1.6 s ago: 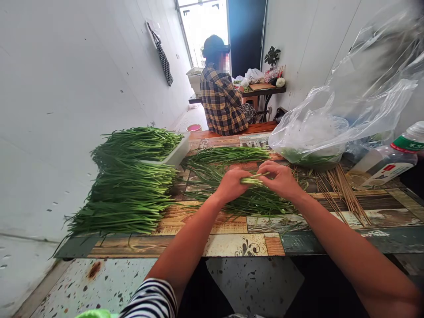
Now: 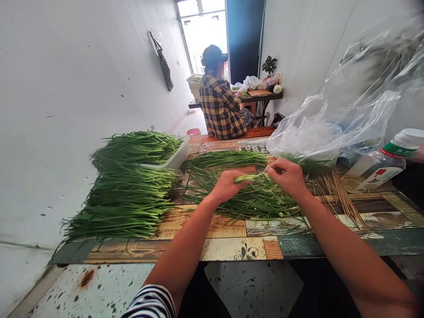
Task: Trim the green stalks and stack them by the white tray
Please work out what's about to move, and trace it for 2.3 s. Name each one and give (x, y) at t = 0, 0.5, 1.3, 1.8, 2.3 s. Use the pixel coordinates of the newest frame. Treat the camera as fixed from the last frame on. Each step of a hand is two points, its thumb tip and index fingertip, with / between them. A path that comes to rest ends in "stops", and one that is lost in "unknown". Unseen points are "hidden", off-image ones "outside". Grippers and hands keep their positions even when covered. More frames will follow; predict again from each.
small bunch of green chive stalks: (242, 178) (245, 182) (232, 167) (245, 182) (243, 180)
left hand: (251, 180)/(248, 187) (242, 181)/(247, 183) (233, 168)/(236, 159) (248, 180)/(253, 175) (247, 181)/(251, 181)
right hand: (271, 167)/(272, 173) (258, 176)/(265, 186) (263, 165)/(261, 165) (261, 174)/(259, 175) (271, 165)/(271, 169)

